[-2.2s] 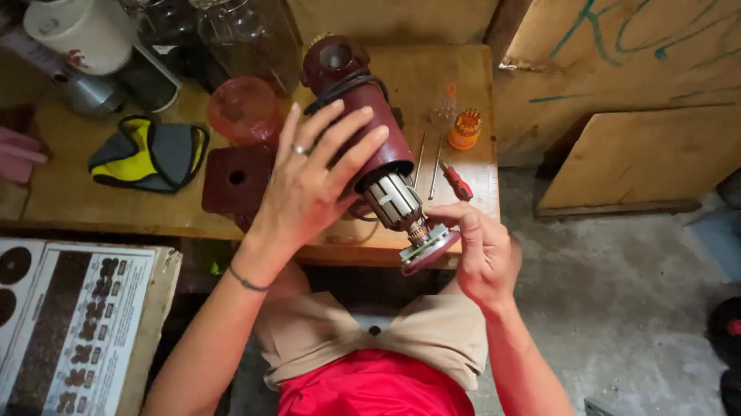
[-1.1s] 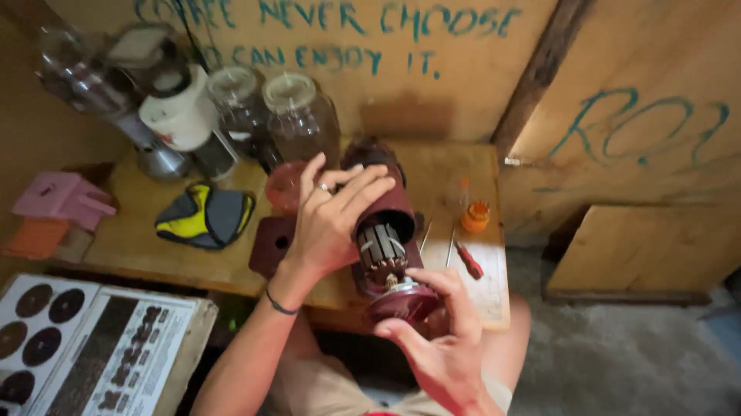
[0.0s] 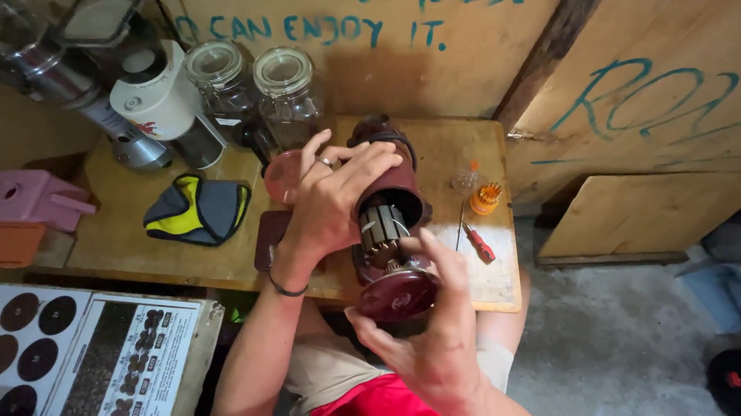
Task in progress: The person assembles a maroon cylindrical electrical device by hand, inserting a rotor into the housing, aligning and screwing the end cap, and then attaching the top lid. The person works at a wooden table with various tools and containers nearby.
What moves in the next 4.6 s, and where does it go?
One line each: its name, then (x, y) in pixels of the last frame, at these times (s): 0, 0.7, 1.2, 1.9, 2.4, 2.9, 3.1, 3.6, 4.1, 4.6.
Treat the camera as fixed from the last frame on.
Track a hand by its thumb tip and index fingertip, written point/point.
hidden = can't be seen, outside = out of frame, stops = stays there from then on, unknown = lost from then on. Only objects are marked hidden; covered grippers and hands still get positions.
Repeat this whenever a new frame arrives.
metal rotor with maroon end cap: (390, 257) (386, 263) (381, 265) (380, 252) (387, 255) (396, 274) (395, 281) (384, 288) (380, 294) (378, 291)
left hand: (391, 195)/(398, 157) (386, 187)/(397, 156) (382, 184)/(395, 157) (383, 177)/(393, 145) (388, 181)/(396, 148) (395, 195)/(398, 163) (388, 191)/(399, 165) (382, 193)/(398, 171) (379, 196)/(398, 177) (380, 191)/(399, 177)
right hand: (354, 310)/(428, 237) (338, 319)/(397, 278) (332, 322)/(383, 283) (331, 307)/(390, 267) (343, 308)/(406, 272) (358, 334)/(417, 290) (356, 339)/(417, 300) (342, 346)/(393, 317) (336, 353)/(386, 327) (335, 353)/(379, 323)

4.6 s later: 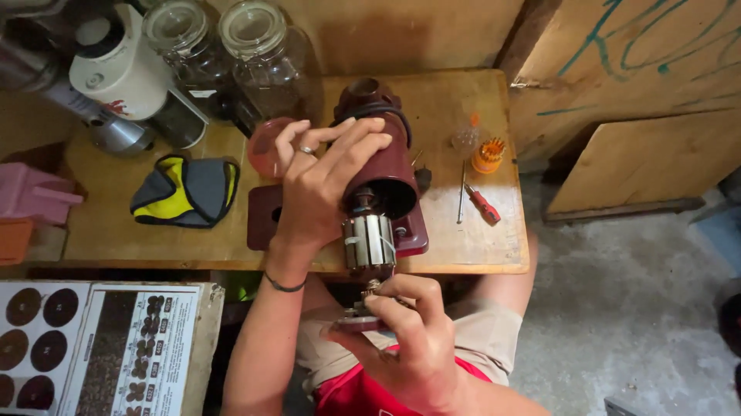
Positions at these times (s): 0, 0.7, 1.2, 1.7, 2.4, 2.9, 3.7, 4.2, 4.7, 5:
maroon cylindrical grinder housing: (377, 150) (378, 144) (376, 141) (386, 150) (408, 155) (460, 167) (422, 169) stops
metal rotor with maroon end cap: (372, 266) (382, 252) (380, 239) (403, 248) (443, 245) (504, 255) (474, 240) (481, 242) stops
left hand: (365, 156)/(385, 137) (374, 160)/(387, 130) (368, 149)/(387, 124) (394, 178)/(399, 139) (419, 178)/(427, 144) (479, 177)/(495, 171) (427, 178)/(447, 167) (447, 185)/(465, 167) stops
right hand: (330, 333)/(373, 301) (335, 326)/(404, 280) (327, 306)/(401, 266) (372, 301)/(433, 267) (433, 303)/(480, 255) (492, 271)/(521, 228) (454, 279)/(481, 214) (443, 262)/(486, 246) (453, 259)/(490, 248) (452, 256)/(484, 253)

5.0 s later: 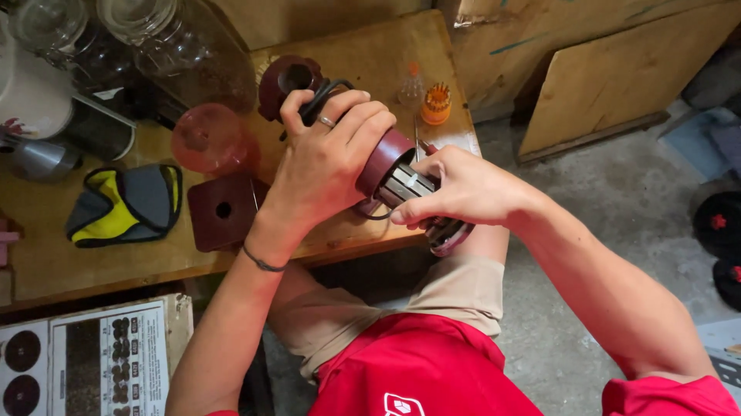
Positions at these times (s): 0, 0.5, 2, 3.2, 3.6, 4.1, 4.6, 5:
left hand: (378, 143)/(386, 121) (374, 147)/(385, 122) (348, 129)/(366, 107) (356, 141)/(369, 106) (369, 177)/(358, 143) (332, 194)/(341, 180) (322, 212)/(333, 192) (320, 223)/(332, 195)
right hand: (393, 220)/(425, 209) (389, 197)/(423, 208) (478, 189)/(460, 183) (465, 204)/(465, 183) (461, 222)/(473, 181) (462, 229)/(472, 182) (473, 221)/(472, 183) (501, 202)/(465, 192)

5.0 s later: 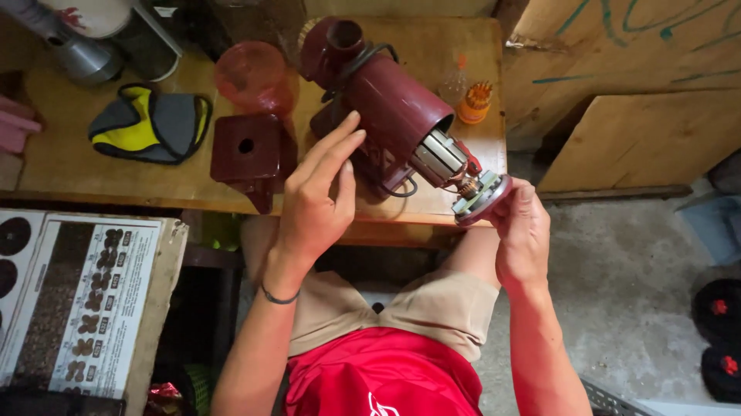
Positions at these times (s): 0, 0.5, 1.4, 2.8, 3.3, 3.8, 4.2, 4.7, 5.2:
maroon cylindrical grinder housing: (382, 98) (385, 98) (354, 79) (338, 42) (361, 75) (383, 89) (360, 78) (351, 50) (348, 47)
metal rotor with maroon end cap: (457, 174) (453, 169) (382, 166) (338, 130) (380, 169) (408, 174) (380, 160) (363, 123) (373, 102)
left hand: (346, 159)/(367, 130) (411, 183)/(420, 92) (388, 116)/(392, 81) (331, 74)/(365, 35) (386, 119)/(398, 82) (413, 128)/(426, 97) (393, 124)/(395, 76) (378, 72)/(377, 38) (387, 88)/(377, 37)
right hand: (525, 191)/(489, 178) (449, 184)/(454, 150) (400, 201)/(396, 156) (352, 96)/(335, 102) (426, 137)/(391, 149) (400, 233)/(406, 180) (367, 218)/(394, 178) (335, 179)/(380, 140) (337, 144)/(386, 106)

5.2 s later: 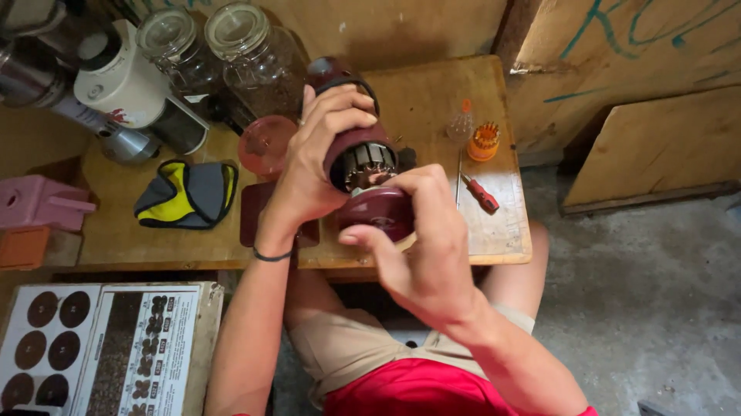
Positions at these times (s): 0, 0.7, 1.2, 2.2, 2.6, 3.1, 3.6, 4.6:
maroon cylindrical grinder housing: (350, 124) (344, 120) (338, 119) (331, 137) stops
metal rotor with maroon end cap: (373, 188) (373, 184) (369, 177) (360, 189) (359, 187) (363, 187) (361, 186) (340, 199)
left hand: (386, 167)/(371, 125) (385, 163)/(365, 111) (383, 171)/(363, 109) (368, 198)/(358, 123) (367, 198)/(359, 119) (371, 200)/(361, 120) (373, 198)/(361, 123) (376, 188)/(354, 123)
right hand: (343, 229)/(384, 192) (377, 210)/(392, 185) (383, 203)/(402, 181) (340, 216)/(370, 164) (357, 222)/(377, 192) (367, 221)/(386, 193) (356, 214)/(379, 190) (333, 222)/(356, 207)

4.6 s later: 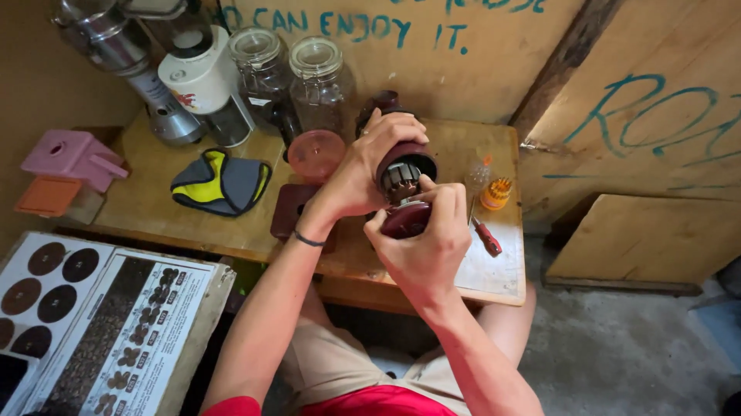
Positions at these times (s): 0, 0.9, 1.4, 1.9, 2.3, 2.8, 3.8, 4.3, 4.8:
maroon cylindrical grinder housing: (399, 150) (407, 148) (405, 150) (416, 166) (425, 173) (424, 173) stops
metal rotor with maroon end cap: (404, 199) (414, 188) (421, 190) (443, 208) (458, 220) (461, 222) (466, 219) (461, 221) (461, 209)
left hand: (426, 200)/(424, 144) (432, 197)/(433, 141) (433, 201)/(433, 147) (440, 229)/(449, 164) (459, 219)/(465, 177) (450, 219)/(465, 180) (452, 211)/(464, 176) (421, 212)/(467, 163) (441, 192)/(465, 169)
right hand: (390, 217)/(419, 206) (395, 202)/(427, 179) (404, 207)/(437, 179) (419, 207)/(466, 167) (434, 221)/(482, 188) (443, 218)/(494, 194) (450, 212)/(501, 192) (430, 240)/(494, 215) (444, 218)/(474, 185)

